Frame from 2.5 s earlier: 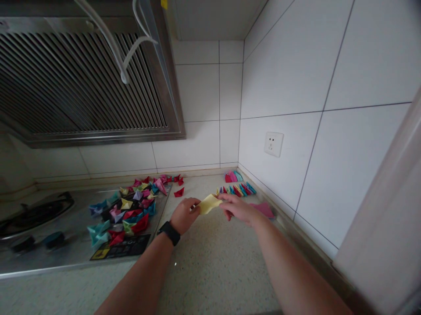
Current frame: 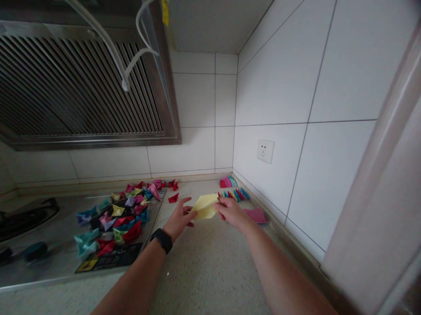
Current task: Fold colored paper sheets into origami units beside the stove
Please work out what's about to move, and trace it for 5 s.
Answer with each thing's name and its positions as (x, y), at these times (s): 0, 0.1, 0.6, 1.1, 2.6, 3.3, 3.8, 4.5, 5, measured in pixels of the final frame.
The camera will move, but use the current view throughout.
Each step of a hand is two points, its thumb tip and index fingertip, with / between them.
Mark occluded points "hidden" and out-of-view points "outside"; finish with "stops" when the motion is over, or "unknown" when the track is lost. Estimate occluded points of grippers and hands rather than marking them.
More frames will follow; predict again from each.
yellow folded paper: (205, 207) (206, 206) (207, 205) (213, 203) (240, 215) (240, 220) stops
left hand: (198, 211)/(192, 198) (198, 211)/(195, 201) (200, 213)/(195, 203) (193, 204)/(192, 200) (199, 213)/(200, 215) (201, 216)/(201, 219) (201, 217)/(201, 219) stops
right hand: (215, 205)/(215, 209) (215, 205)/(215, 209) (218, 200)/(218, 201) (225, 196)/(224, 198) (244, 206)/(243, 202) (243, 224)/(239, 218) (241, 219)/(239, 219) (245, 221)/(240, 219) (246, 221)/(241, 218)

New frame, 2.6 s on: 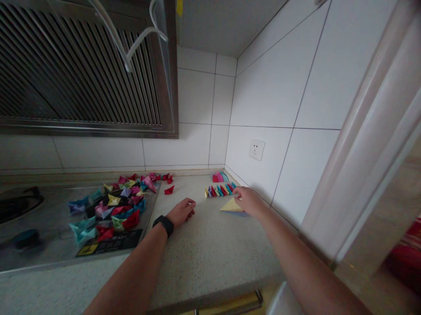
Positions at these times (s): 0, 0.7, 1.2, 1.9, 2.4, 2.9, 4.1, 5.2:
right hand: (236, 198)/(234, 195) (234, 213)/(230, 209) (232, 209)/(230, 209) (235, 211)/(231, 209) (236, 211)/(232, 209) (237, 210)/(232, 208) (238, 219)/(233, 209) (237, 217)/(234, 210)

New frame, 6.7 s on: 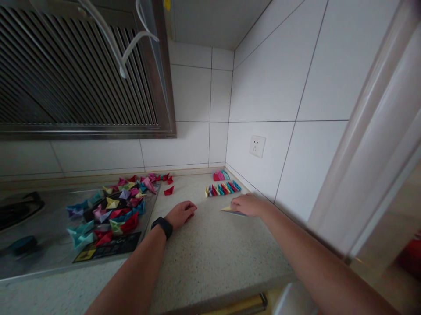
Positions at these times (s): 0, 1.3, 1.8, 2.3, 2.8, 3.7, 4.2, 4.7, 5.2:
yellow folded paper: (230, 208) (231, 207) (241, 205) stops
left hand: (197, 208)/(196, 211) (195, 208)/(195, 210) (196, 208)/(196, 210) (196, 212)/(198, 211) (200, 230)/(203, 220) (204, 289)/(203, 251) outside/(204, 264) (187, 291)/(196, 266) (204, 280)/(205, 244)
right hand: (231, 208)/(235, 209) (238, 208)/(237, 208) (225, 197)/(216, 195) (211, 226)/(206, 224) (216, 226)/(210, 226) (219, 253)/(215, 229) (226, 281)/(221, 246) (225, 290)/(221, 245) (211, 271)/(210, 231)

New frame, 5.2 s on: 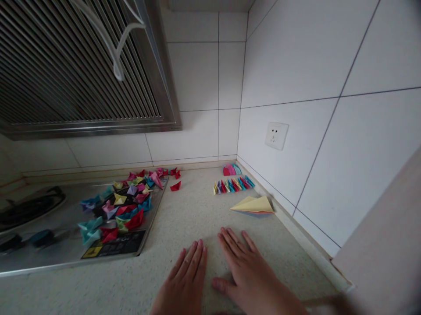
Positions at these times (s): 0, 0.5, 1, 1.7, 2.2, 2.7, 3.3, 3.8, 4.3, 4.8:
left hand: (209, 292)/(210, 252) outside/(212, 260) (194, 310)/(209, 287) (200, 210)/(198, 219) (187, 197)/(196, 216) (219, 222)/(211, 194) (213, 214)/(206, 190) (197, 201)/(205, 192) unknown
right hand: (217, 285)/(217, 236) (222, 279)/(220, 242) (221, 277)/(219, 241) (199, 202)/(197, 204) (189, 209)/(182, 209) (203, 191)/(200, 187) (201, 193)/(206, 180) (204, 195)/(204, 186) (194, 206)/(187, 195) (205, 195)/(204, 188)

